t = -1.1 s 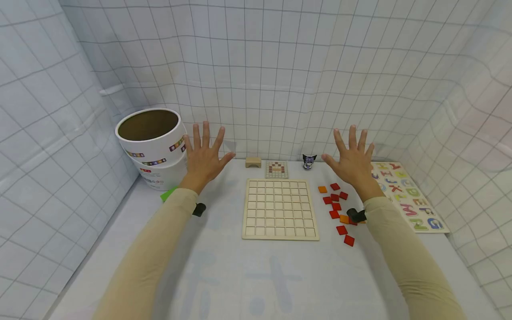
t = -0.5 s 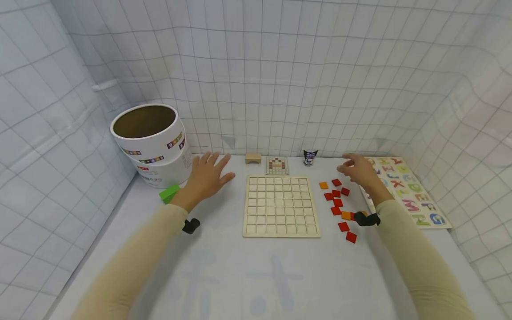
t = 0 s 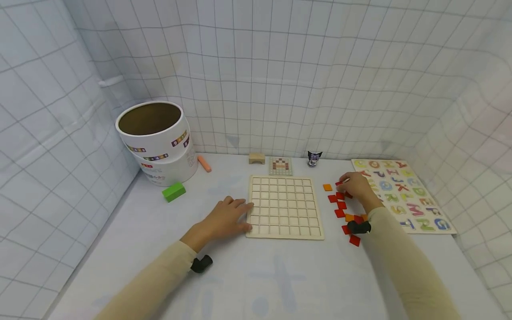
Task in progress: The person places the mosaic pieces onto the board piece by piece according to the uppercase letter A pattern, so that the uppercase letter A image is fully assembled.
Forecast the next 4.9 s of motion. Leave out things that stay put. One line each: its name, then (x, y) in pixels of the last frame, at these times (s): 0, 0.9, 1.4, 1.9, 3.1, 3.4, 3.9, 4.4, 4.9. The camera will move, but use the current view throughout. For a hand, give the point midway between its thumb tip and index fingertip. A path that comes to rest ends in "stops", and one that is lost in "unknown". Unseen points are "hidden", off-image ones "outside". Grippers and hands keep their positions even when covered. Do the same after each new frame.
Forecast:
red square mosaic tile: (339, 184) (308, 173) (281, 181) stops
red square mosaic tile: (349, 195) (349, 195) (349, 195) (349, 195) (351, 190) (337, 182) (277, 185) stops
left hand: (245, 215) (250, 223) stops
right hand: (329, 185) (300, 173) (273, 181) (279, 179) (341, 189) (328, 181) (270, 184) (266, 187) (308, 184)

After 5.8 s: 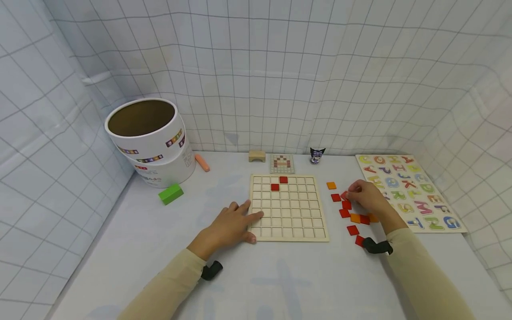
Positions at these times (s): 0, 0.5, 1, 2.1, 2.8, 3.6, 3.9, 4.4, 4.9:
red square mosaic tile: (345, 196) (338, 183) (296, 185) stops
red square mosaic tile: (336, 197) (336, 197) (336, 197) (336, 197) (338, 196) (309, 192) (304, 193) stops
right hand: (337, 193) (327, 182) (288, 186) (334, 191) (328, 196) (301, 192) (296, 193) (301, 192) (337, 201)

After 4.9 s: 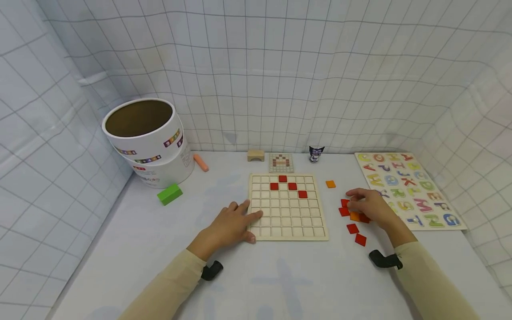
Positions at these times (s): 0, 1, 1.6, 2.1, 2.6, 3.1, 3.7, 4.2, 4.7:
red square mosaic tile: (345, 203) (341, 192) (273, 190) (265, 193) stops
red square mosaic tile: (344, 212) (344, 212) (344, 212) (344, 212) (344, 212) (343, 212) (342, 210) (328, 201) (305, 199)
right hand: (337, 200) (330, 192) (266, 191) (257, 195) (312, 193) (335, 208) (333, 211) (320, 199) (299, 200)

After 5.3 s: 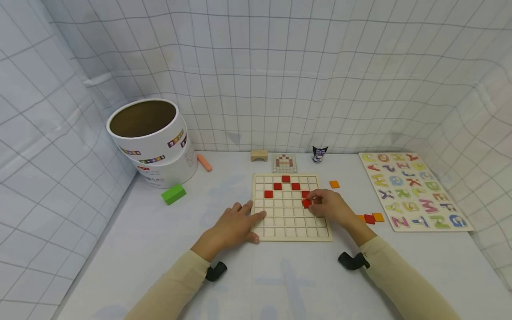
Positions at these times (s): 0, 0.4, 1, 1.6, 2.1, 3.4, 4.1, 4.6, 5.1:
red square mosaic tile: (370, 219) (370, 219) (370, 219) (370, 218) (364, 211) (333, 201) (309, 212) stops
right hand: (300, 203) (299, 203) (348, 200) (359, 218) (358, 210) (324, 198) (313, 208) (354, 234) (352, 241)

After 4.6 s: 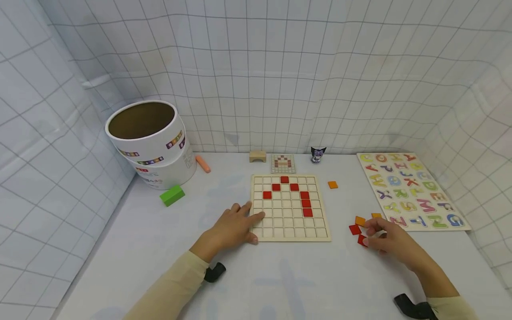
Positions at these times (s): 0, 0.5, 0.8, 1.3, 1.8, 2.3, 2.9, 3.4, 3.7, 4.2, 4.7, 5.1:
red square mosaic tile: (362, 240) (363, 241) (357, 227) (280, 200) (267, 203) stops
red square mosaic tile: (355, 229) (355, 229) (355, 229) (355, 229) (355, 229) (356, 231) (356, 234) (356, 234) (353, 228) (300, 207) (267, 212) (267, 211)
right hand: (353, 233) (350, 241) (343, 228) (273, 201) (266, 203) (334, 219) (345, 234) (346, 236) (341, 225) (290, 207) (260, 213) (260, 212)

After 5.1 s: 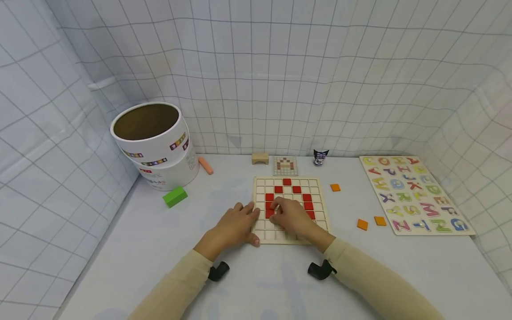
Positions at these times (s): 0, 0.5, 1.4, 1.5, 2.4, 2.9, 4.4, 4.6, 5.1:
orange square mosaic tile: (335, 188) (335, 188) (335, 187) (335, 187) (296, 192) (281, 202) stops
orange square mosaic tile: (362, 224) (362, 224) (362, 224) (362, 224) (362, 224) (362, 224) (362, 225) (359, 214) (296, 202)
right hand: (262, 214) (263, 218) (330, 180) (328, 183) (288, 187) (272, 202) (354, 225) (346, 213) (290, 202)

